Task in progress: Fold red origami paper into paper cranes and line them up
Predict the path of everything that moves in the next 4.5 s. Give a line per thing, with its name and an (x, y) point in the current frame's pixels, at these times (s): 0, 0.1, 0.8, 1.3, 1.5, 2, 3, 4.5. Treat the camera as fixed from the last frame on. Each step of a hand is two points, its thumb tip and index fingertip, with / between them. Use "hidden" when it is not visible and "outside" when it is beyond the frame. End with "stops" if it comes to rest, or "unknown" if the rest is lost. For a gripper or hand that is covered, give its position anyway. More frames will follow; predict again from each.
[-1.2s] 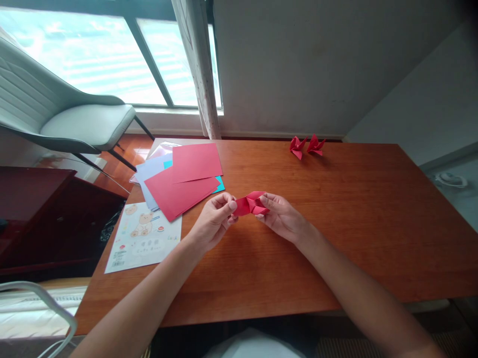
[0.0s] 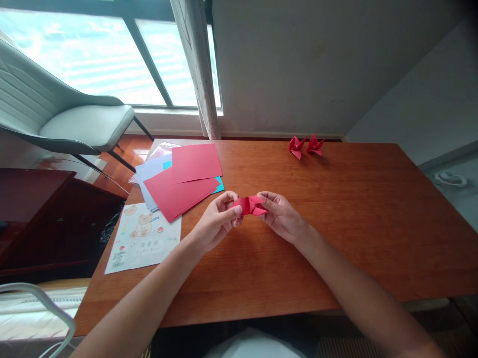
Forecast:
red origami paper crane: (250, 206) (251, 205) (251, 211) (246, 205) (247, 203) (244, 201) (250, 190) (248, 189)
left hand: (243, 208)/(238, 205) (247, 209)/(243, 203) (246, 212)/(238, 212) (244, 204)/(237, 207) (244, 205)/(235, 205) (240, 203)/(233, 203) (226, 192)/(229, 194) (229, 192)/(230, 194)
right hand: (259, 198)/(256, 200) (259, 198)/(257, 201) (263, 204)/(264, 208) (252, 209)/(254, 204) (254, 205)/(254, 200) (267, 191)/(268, 193) (275, 185)/(271, 188) (271, 186)/(270, 190)

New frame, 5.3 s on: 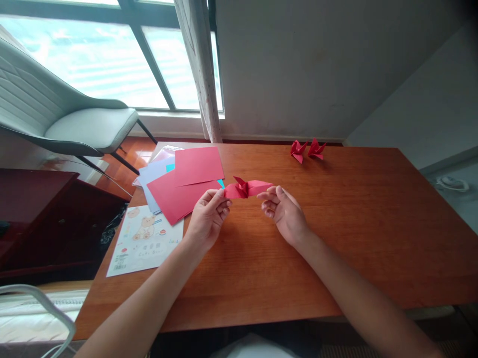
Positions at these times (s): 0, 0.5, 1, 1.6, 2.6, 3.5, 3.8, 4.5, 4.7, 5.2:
red origami paper crane: (244, 189) (256, 194) (257, 200) (263, 206) (256, 200) (254, 201) (255, 202) (253, 202) (253, 202) (257, 204)
left hand: (227, 193)/(222, 196) (235, 197)/(231, 200) (236, 200)/(231, 195) (238, 199)/(240, 195) (246, 207)/(243, 194) (244, 207)/(245, 197) (245, 207)/(246, 197) (247, 209)/(250, 198) (247, 208)/(249, 197) (248, 207)/(251, 201)
right hand: (279, 187)/(272, 192) (275, 189)/(272, 192) (276, 194)/(279, 198) (273, 190)/(275, 193) (273, 194)/(271, 193) (272, 194)/(267, 191) (265, 199)/(261, 198) (258, 202)/(256, 198) (260, 202)/(256, 198) (265, 200)/(259, 199)

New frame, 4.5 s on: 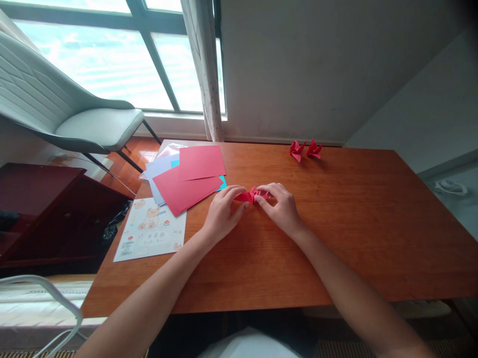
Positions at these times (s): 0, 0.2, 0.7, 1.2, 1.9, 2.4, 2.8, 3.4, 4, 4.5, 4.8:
left hand: (246, 203)/(249, 193) (246, 201)/(248, 192) (247, 201)/(250, 195) (251, 198)/(254, 198) (253, 199)/(255, 197) stops

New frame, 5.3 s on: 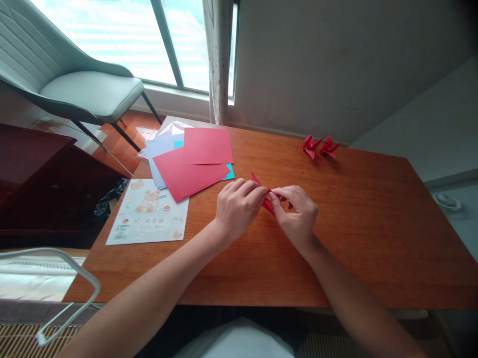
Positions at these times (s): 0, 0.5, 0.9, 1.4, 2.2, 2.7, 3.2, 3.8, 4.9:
red origami paper crane: (265, 195) (264, 195) (267, 198) (269, 203) (268, 205) (268, 205) (267, 206) (264, 205) (262, 199)

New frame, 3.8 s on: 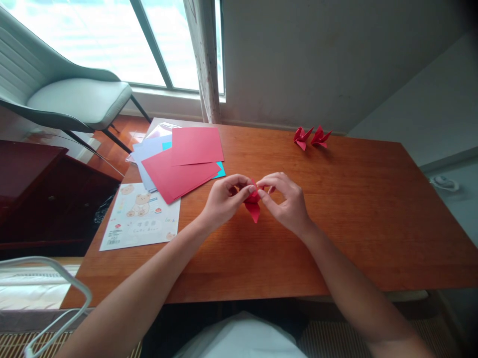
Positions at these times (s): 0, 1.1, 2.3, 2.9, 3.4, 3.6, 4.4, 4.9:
red origami paper crane: (252, 201) (251, 195) (337, 138) (332, 139) (332, 140) (332, 140) (340, 139) (297, 173)
left hand: (257, 188)/(253, 191) (251, 188)/(252, 192) (242, 192)/(250, 184) (242, 192)/(250, 186) (240, 192)/(249, 186) (241, 192)/(249, 186) (243, 191)/(249, 186) (298, 187)/(294, 188)
right hand: (262, 192)/(258, 189) (260, 189)/(257, 189) (346, 134)/(344, 135) (343, 136)/(340, 136) (338, 139)/(338, 136) (338, 139)/(338, 138) (346, 138)/(345, 140) (300, 186)/(294, 180)

